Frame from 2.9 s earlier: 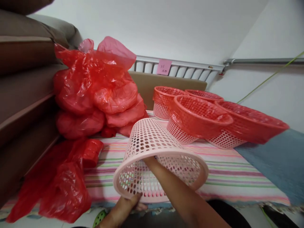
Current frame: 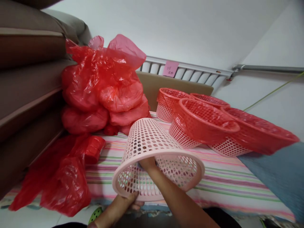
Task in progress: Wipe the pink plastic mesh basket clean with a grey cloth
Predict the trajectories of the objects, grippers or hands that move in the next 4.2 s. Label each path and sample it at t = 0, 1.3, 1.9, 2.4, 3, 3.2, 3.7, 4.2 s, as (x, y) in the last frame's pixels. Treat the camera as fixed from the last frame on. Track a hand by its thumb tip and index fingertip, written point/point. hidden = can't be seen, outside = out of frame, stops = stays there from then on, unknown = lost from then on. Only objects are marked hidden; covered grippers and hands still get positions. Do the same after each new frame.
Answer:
pink plastic mesh basket: (155, 160) (152, 159) (150, 159) (149, 159) (148, 159) (148, 159) (148, 159) (164, 162)
grey cloth: (140, 162) (139, 161) (134, 178) (145, 151) (132, 192) (136, 160) (139, 155) (143, 185)
left hand: (139, 189)/(138, 182) (134, 186)/(130, 174) (136, 185)/(130, 175) (129, 181)/(123, 171) (129, 179)/(124, 173) (129, 181)/(123, 173) (131, 181)/(125, 174) (145, 186)/(142, 182)
right hand: (138, 154)/(138, 145) (135, 148)/(136, 140) (141, 186)/(140, 172) (139, 139)/(140, 130) (138, 205)/(137, 189) (138, 164)/(137, 154) (135, 144)/(135, 136) (151, 196)/(148, 180)

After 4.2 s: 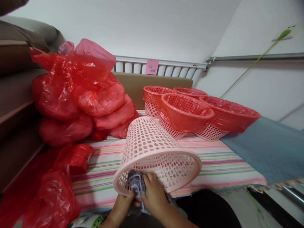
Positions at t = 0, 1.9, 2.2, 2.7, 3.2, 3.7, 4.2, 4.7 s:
pink plastic mesh basket: (154, 158) (147, 156) (145, 156) (142, 157) (146, 156) (145, 158) (145, 158) (145, 154)
grey cloth: (137, 184) hidden (130, 164) (132, 175) (136, 148) (130, 195) (136, 156) (131, 160)
left hand: (137, 185)/(136, 182) (126, 180)/(122, 173) (126, 180)/(122, 174) (117, 177)/(116, 168) (122, 179)/(117, 173) (123, 179)/(120, 171) (123, 179)/(118, 174) (126, 180)/(123, 175)

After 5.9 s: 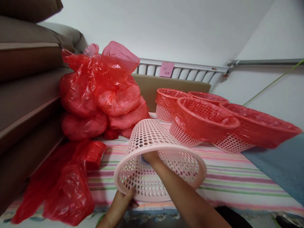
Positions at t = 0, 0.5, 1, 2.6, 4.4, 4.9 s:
pink plastic mesh basket: (157, 160) (151, 162) (145, 162) hidden (151, 161) (161, 170)
grey cloth: (144, 157) (137, 187) (159, 182) (147, 185) (142, 162) (152, 208)
right hand: (140, 147)/(140, 139) (146, 200)/(142, 186) (154, 179)/(149, 175) (150, 190)/(144, 178) (140, 151)/(137, 140) (159, 208)/(150, 198)

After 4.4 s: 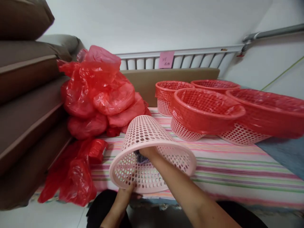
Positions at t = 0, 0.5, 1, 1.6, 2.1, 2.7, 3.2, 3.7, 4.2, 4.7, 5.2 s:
pink plastic mesh basket: (150, 155) (157, 163) (158, 160) (157, 158) (158, 160) (151, 156) stops
grey cloth: (141, 156) (148, 196) (144, 173) (147, 157) (146, 190) (147, 192) (144, 178) (142, 167) (144, 184) (144, 153) (142, 189)
left hand: (137, 180)/(134, 171) (144, 187)/(141, 177) (146, 188)/(142, 180) (147, 187)/(146, 184) (139, 183)/(135, 174) (134, 179)/(131, 169) (136, 182)/(132, 172) (136, 182)/(134, 172) (138, 183)/(135, 172) stops
right hand: (139, 146)/(136, 136) (154, 197)/(147, 188) (149, 173)/(142, 164) (145, 143)/(144, 137) (150, 189)/(144, 182) (149, 189)/(143, 181) unknown

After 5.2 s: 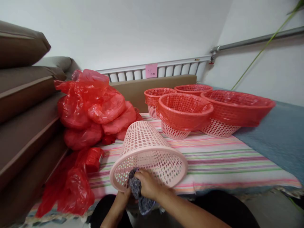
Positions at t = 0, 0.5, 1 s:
grey cloth: (138, 190) (140, 190) (139, 159)
right hand: (140, 187)/(134, 181) (144, 189)/(137, 182) (134, 145)/(133, 140)

